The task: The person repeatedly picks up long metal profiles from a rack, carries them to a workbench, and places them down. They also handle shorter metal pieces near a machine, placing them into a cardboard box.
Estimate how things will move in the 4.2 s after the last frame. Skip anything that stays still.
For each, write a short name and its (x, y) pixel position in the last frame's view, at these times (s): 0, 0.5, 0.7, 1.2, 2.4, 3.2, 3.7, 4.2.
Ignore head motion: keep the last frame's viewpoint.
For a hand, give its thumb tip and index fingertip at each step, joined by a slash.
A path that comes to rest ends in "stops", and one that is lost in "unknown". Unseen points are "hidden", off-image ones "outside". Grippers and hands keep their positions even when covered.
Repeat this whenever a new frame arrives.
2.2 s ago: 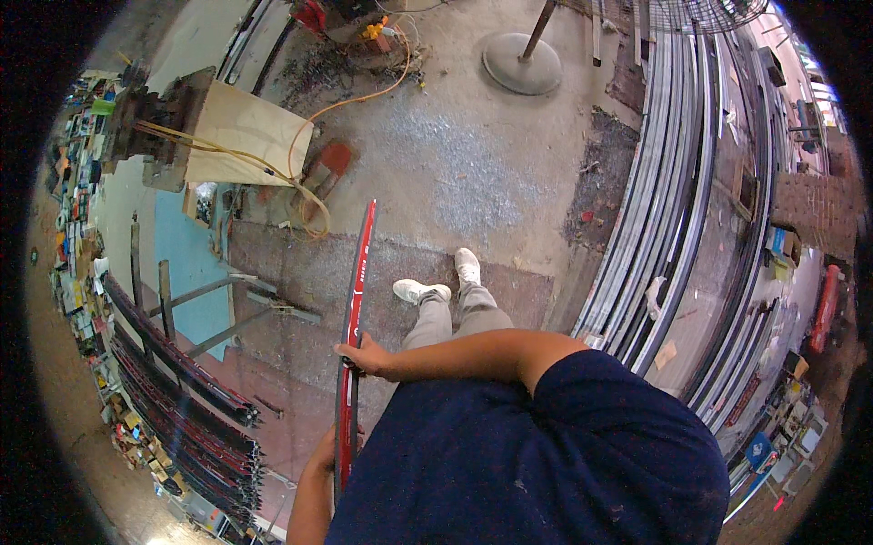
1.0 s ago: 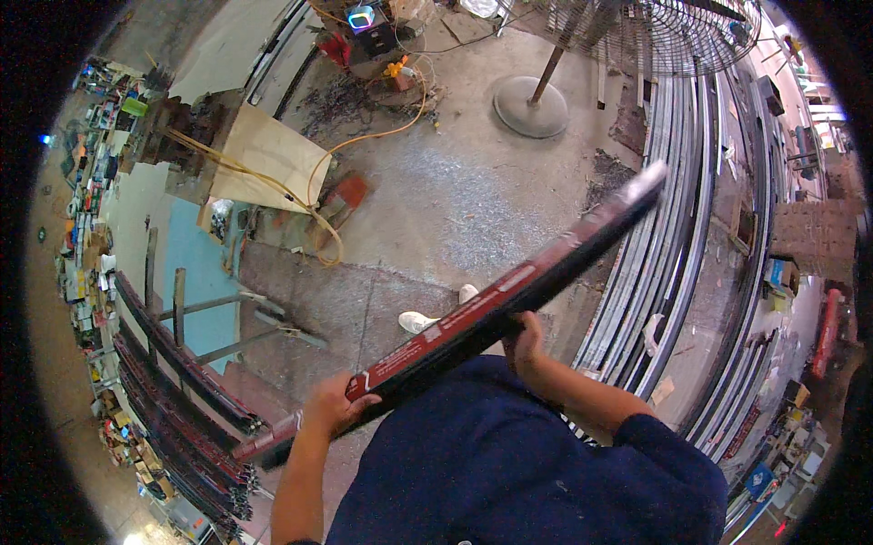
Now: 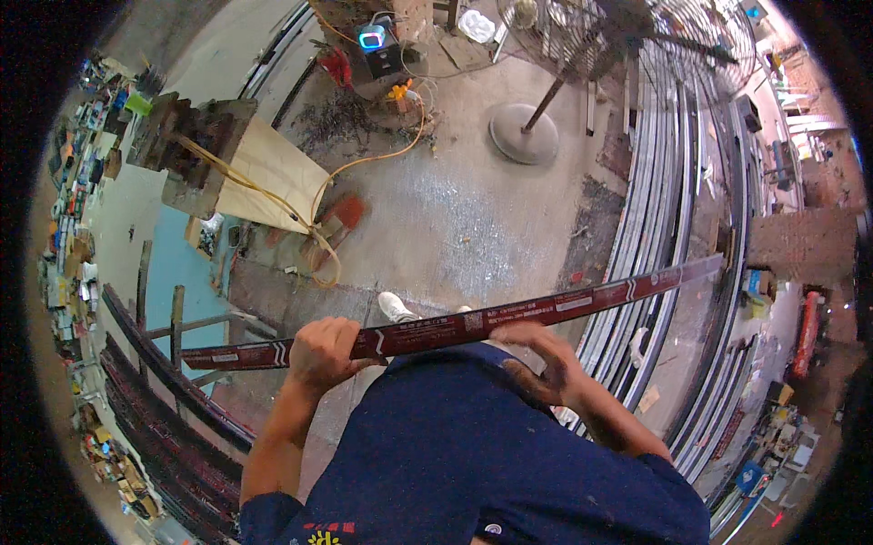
long black metal profile with red film: (464, 327) (383, 283) (363, 244) (359, 172) (330, 147) (342, 152) (321, 146) (316, 146)
left hand: (386, 360)/(350, 339) (340, 294)/(325, 265) (330, 240)/(318, 211) (282, 150)/(276, 117) (260, 156)/(260, 122) (254, 154)/(253, 123) stops
right hand: (508, 373)/(503, 337) (461, 312)/(483, 291) (456, 284)/(482, 272) (464, 203)/(472, 213) (431, 163)/(447, 178) (464, 176)/(477, 189) (429, 161)/(443, 175) (425, 159)/(442, 171)

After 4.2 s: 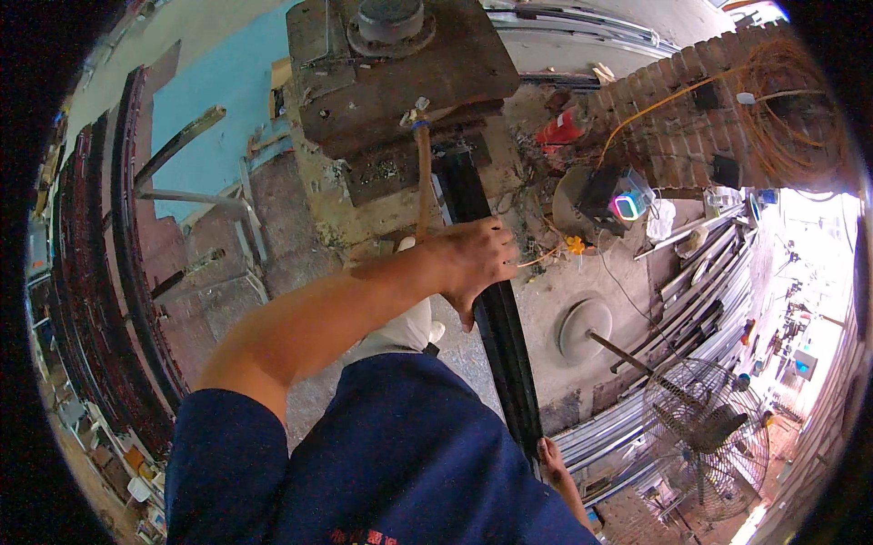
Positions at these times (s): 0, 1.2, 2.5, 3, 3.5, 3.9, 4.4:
long black metal profile with red film: (505, 347) (479, 333) (602, 469) (569, 477) (536, 422) (530, 390) (532, 374)
left hand: (463, 321)/(503, 272) (451, 293)/(492, 260) (583, 455)/(573, 452) (575, 413)/(580, 425) (546, 406)/(534, 413) (506, 249)/(499, 244) (502, 247)/(482, 241)
right hand: (538, 438)/(535, 445) (483, 361)/(483, 361) (615, 529)/(623, 514) (540, 531)/(536, 520) (541, 490)/(542, 491) (542, 462)/(545, 454) (552, 453)/(554, 451)

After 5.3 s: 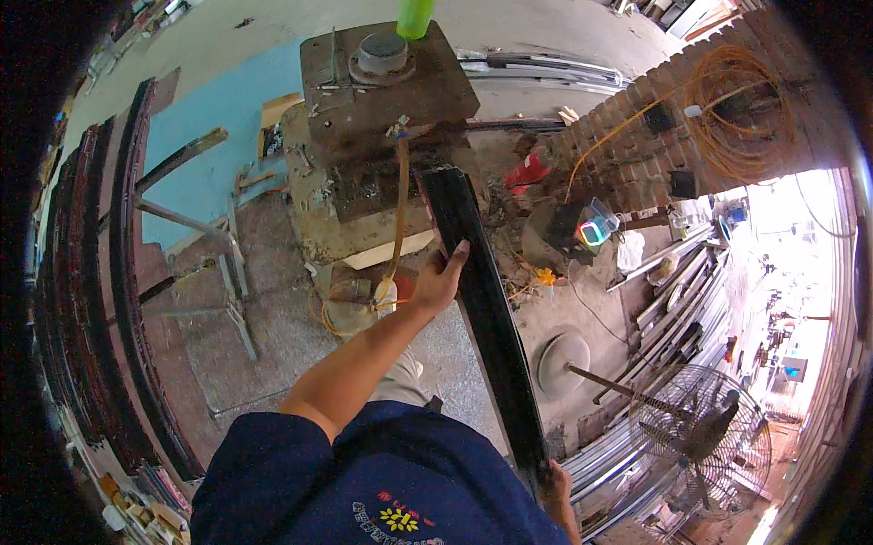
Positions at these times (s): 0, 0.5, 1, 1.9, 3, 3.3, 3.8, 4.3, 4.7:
long black metal profile with red film: (502, 357) (500, 359) (496, 355) (470, 356) (354, 221) (155, 234) (126, 269) (134, 304) (134, 304)
left hand: (465, 245)/(462, 248) (465, 248)/(461, 260) (467, 249)/(461, 249) (457, 361)/(449, 344) (247, 489)/(209, 448) (198, 504)/(150, 472) (157, 485)/(124, 478) (139, 435)/(122, 429) (143, 424)/(135, 424)
right hand: (544, 467)/(545, 467) (544, 477)/(548, 477) (535, 469)/(539, 464) (495, 419)/(494, 419) (200, 273)/(221, 215) unknown

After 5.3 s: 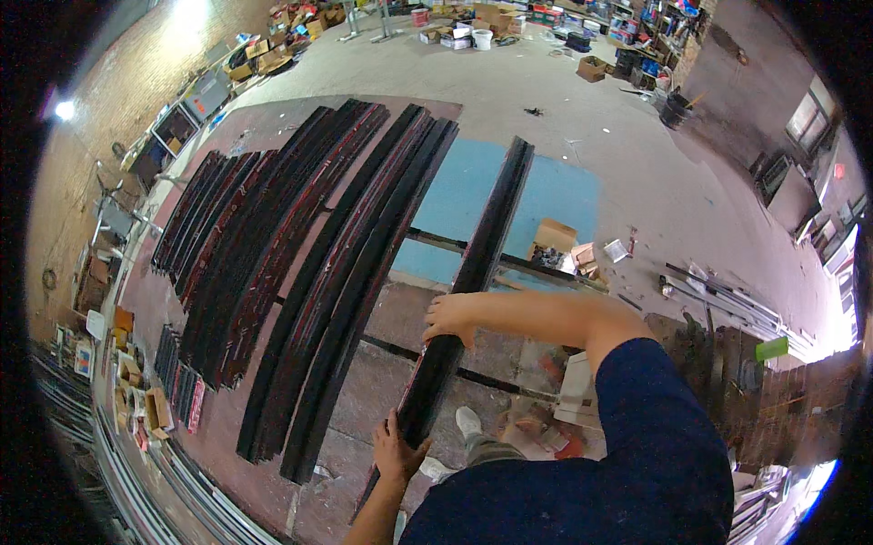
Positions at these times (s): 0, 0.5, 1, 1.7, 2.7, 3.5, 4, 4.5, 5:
long black metal profile with red film: (447, 341) (403, 407) outside outside outside (641, 539) (645, 544) (641, 539) (646, 533)
left hand: (426, 444)/(390, 412) (381, 492)/(344, 461) outside outside (653, 529)/(679, 521) (661, 505)/(686, 491) stops
right hand: (473, 348)/(423, 340) (462, 392)/(397, 379) outside outside outside outside outside outside outside

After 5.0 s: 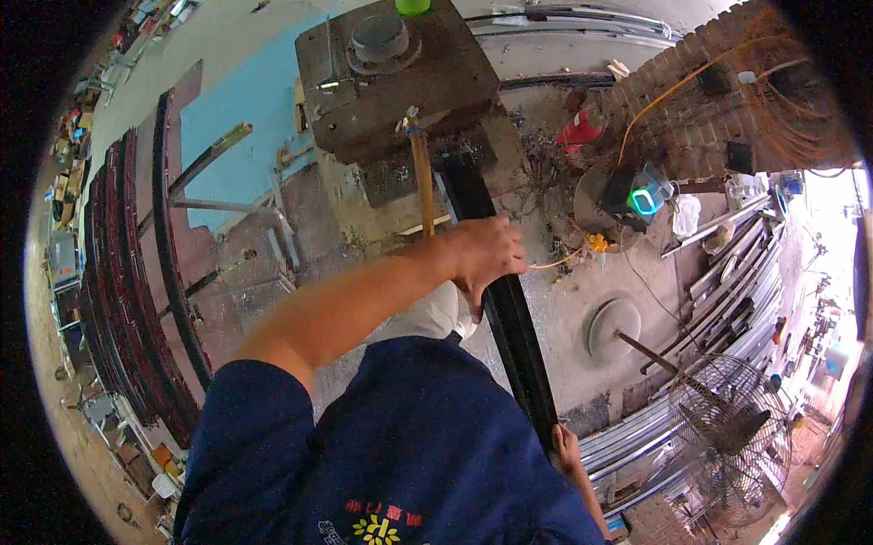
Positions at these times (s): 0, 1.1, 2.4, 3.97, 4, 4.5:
long black metal profile with red film: (516, 341) (498, 328) (627, 484) (541, 349) stops
left hand: (471, 314)/(512, 271) (456, 274)/(493, 258) (609, 439)/(597, 438) (497, 220)/(492, 231) (498, 221)/(493, 233) (495, 223)/(481, 223)
right hand: (554, 428)/(550, 432) (509, 362)/(513, 363) outside/(634, 530) (574, 437)/(575, 444) (575, 437)/(575, 444) (571, 448)/(578, 439)

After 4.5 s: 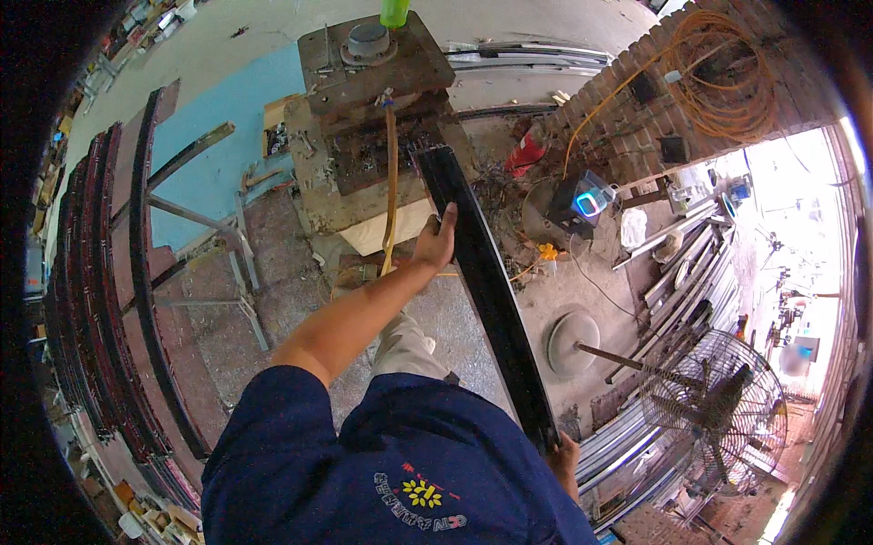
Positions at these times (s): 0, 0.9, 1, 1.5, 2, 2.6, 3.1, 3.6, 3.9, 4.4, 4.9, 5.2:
long black metal profile with red film: (506, 330) (497, 312) (495, 311) (496, 309) (471, 292) (521, 311) (526, 280) (236, 396) (162, 382) (107, 314) (101, 287) (102, 294)
left hand: (451, 207)/(438, 218) (449, 205)/(432, 213) (448, 209)/(428, 210) (446, 201)/(427, 210) (441, 202)/(427, 209) (500, 287)/(491, 260) (438, 384)/(416, 327) (301, 470)/(265, 458) (279, 502)/(242, 490) (157, 439)/(133, 435) (136, 390)/(118, 383) (142, 382)/(120, 378)
right hand: (549, 444)/(554, 435) (554, 448)/(555, 442) (555, 447)/(557, 441) (542, 426)/(545, 423) (482, 340)/(482, 337) (527, 354)/(522, 349) (533, 282)/(523, 257) (181, 301)/(197, 288) (121, 331)/(126, 330) (101, 254)/(110, 255) (102, 239)/(116, 241) (109, 228)/(117, 215)

